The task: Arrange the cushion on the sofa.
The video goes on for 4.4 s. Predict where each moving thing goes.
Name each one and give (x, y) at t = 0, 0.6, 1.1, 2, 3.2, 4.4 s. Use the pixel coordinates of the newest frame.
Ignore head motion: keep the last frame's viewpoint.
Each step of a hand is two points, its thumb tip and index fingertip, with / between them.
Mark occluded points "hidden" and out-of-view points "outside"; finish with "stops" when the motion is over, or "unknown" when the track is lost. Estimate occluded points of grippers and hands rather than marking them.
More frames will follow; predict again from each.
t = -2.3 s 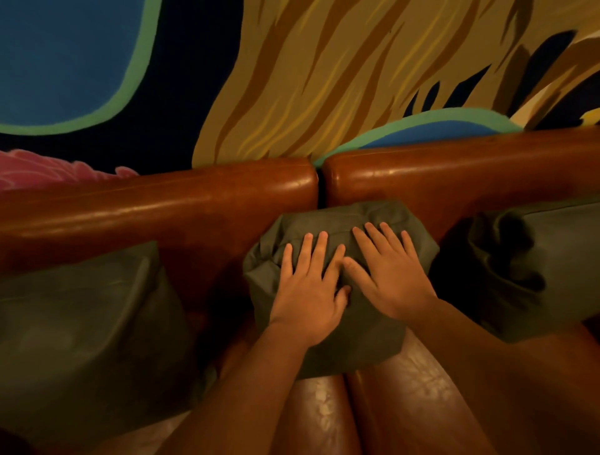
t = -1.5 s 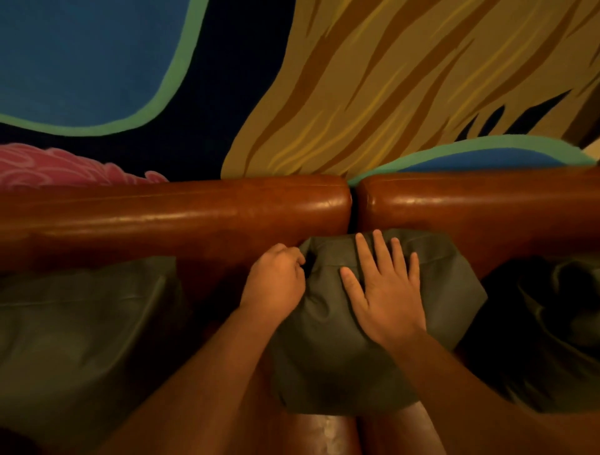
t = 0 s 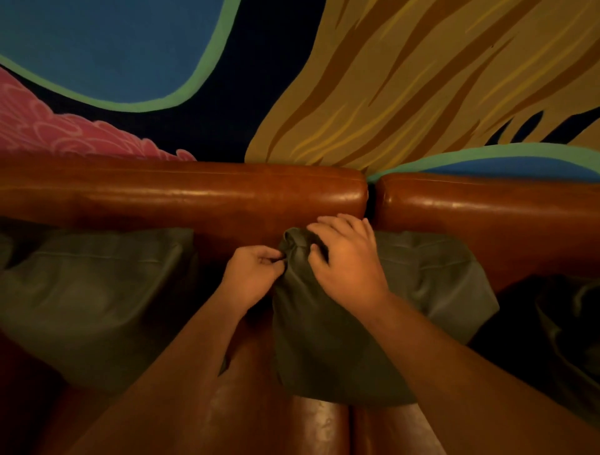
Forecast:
gray square cushion: (370, 311) (363, 313) (358, 313) (362, 313) (375, 312) (384, 303)
left hand: (284, 261)/(284, 256) (279, 252)/(279, 255) (303, 248)/(297, 255) (266, 233)/(273, 246) (292, 245)/(299, 222) (453, 267)/(454, 258)
right hand: (310, 246)/(308, 228) (302, 230)/(306, 238) (308, 226)/(312, 235) (303, 244)/(311, 238) (355, 238)/(357, 228) (468, 280)/(467, 283)

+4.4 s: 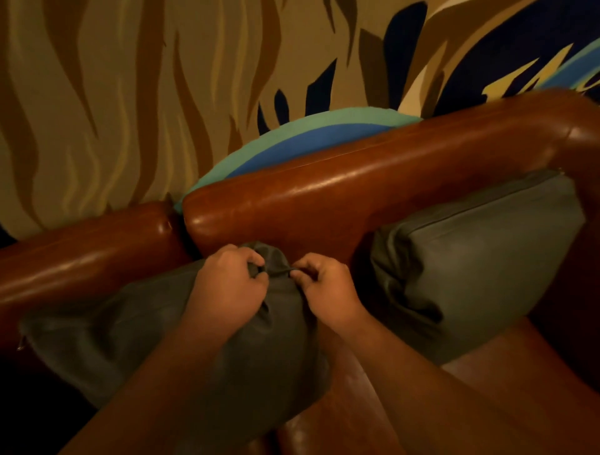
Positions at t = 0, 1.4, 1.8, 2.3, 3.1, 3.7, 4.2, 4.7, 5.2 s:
gray square cushion: (202, 342) (200, 336) (199, 336) (203, 338) (211, 337) (212, 333) (204, 345) stops
left hand: (262, 271)/(263, 261) (270, 246)/(291, 240) (251, 262)/(244, 242) (205, 306)/(202, 286) (114, 330)/(79, 289) (193, 357)/(177, 309) (130, 358)/(110, 299) (281, 284)/(266, 235) (463, 269)/(416, 238)
right hand: (293, 272)/(291, 276) (286, 252)/(295, 268) (297, 225)/(310, 245) (217, 315)/(217, 276) (237, 279)/(267, 228) (214, 343)/(203, 293) (318, 319)/(306, 268) (432, 267)/(434, 221) (454, 265)/(437, 226)

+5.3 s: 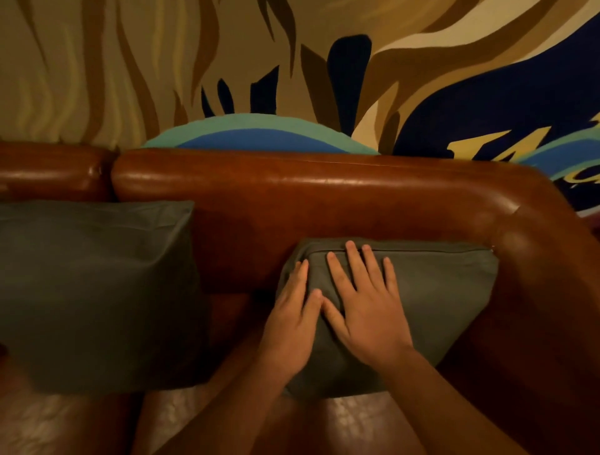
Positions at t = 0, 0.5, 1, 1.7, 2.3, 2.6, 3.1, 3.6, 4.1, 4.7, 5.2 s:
gray zippered cushion: (382, 311) (382, 317) (386, 318) (380, 308) (383, 312) (381, 313) (380, 314) (362, 315) (321, 309) (321, 288) (322, 298)
left hand: (316, 285)/(308, 262) (293, 298)/(289, 309) (290, 292)/(285, 299) (262, 262)/(261, 267) (276, 279)/(247, 259) (260, 273)/(257, 264) (260, 267)/(252, 265) (389, 282)/(387, 247) (372, 279)/(359, 260) (383, 233)/(362, 230) (385, 374)/(415, 330)
right hand: (323, 293)/(332, 255) (313, 310)/(329, 268) (300, 284)/(310, 255) (310, 283)/(320, 256) (309, 287)/(320, 262) (309, 288)/(320, 263) (310, 285)/(321, 265) (394, 266)/(399, 248) (477, 271)/(472, 270) (499, 280)/(503, 271) (415, 328)/(429, 286)

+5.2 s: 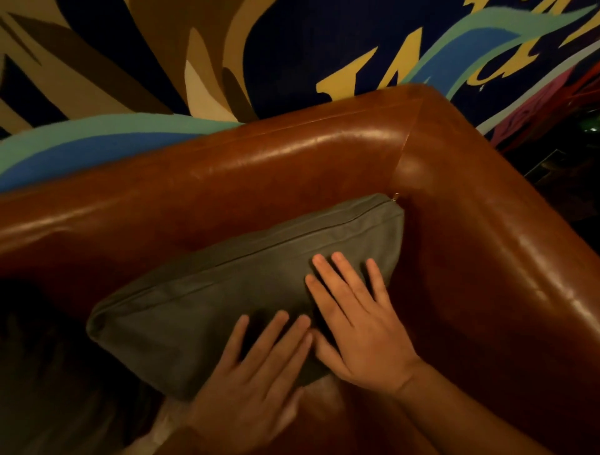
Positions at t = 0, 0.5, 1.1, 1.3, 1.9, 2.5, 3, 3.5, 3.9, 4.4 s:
gray square cushion: (52, 385) (52, 385) (52, 385) (52, 385) (52, 385) (52, 385) (52, 385) (52, 385) (52, 385) outside
gray zippered cushion: (258, 296) (264, 285) (297, 279) (302, 288) (307, 279) (299, 293) (313, 283) (327, 272) stops
left hand: (296, 382)/(306, 330) (259, 343)/(262, 290) (119, 309)/(73, 266) (242, 370)/(228, 328) (249, 362)/(261, 316) (161, 353)/(193, 338) unknown
right hand: (312, 323)/(314, 271) (316, 295)/(317, 240) (317, 297)/(317, 240) (272, 316)/(276, 254) (286, 298)/(281, 244) (363, 249)/(359, 245) unknown

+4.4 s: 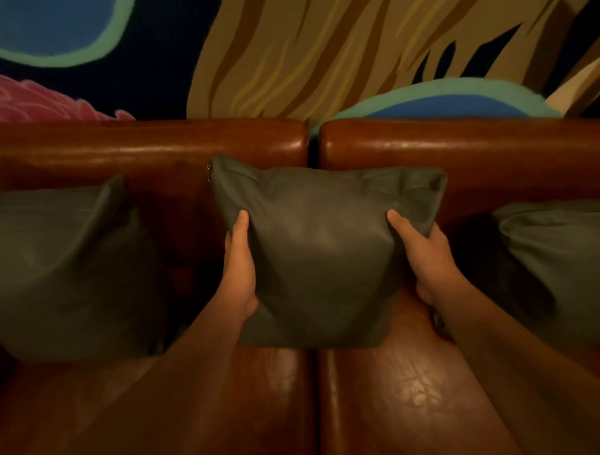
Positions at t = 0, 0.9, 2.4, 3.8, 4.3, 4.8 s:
gray square cushion: (321, 253) (335, 246) (340, 253) (246, 261) stops
gray square cushion: (66, 272) (66, 272) (66, 272) (65, 267) (55, 264) (69, 264)
left hand: (245, 206)/(253, 214) (323, 247)/(323, 196) (292, 269)/(277, 211) outside outside outside
right hand: (387, 208)/(399, 206) (360, 234)/(367, 188) (393, 255)/(409, 200) (64, 268)/(105, 257) (48, 246)/(51, 228) (89, 238)/(114, 222)

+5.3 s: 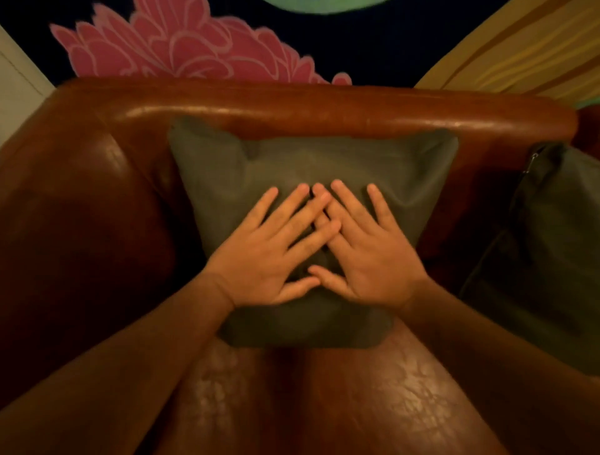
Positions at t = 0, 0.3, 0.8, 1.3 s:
left hand: (317, 267)/(329, 211) (308, 256)/(307, 188) (254, 243)/(233, 170) (238, 214)/(197, 140)
right hand: (314, 257)/(321, 200) (335, 243)/(343, 177) (369, 240)/(385, 172) (395, 215)/(427, 139)

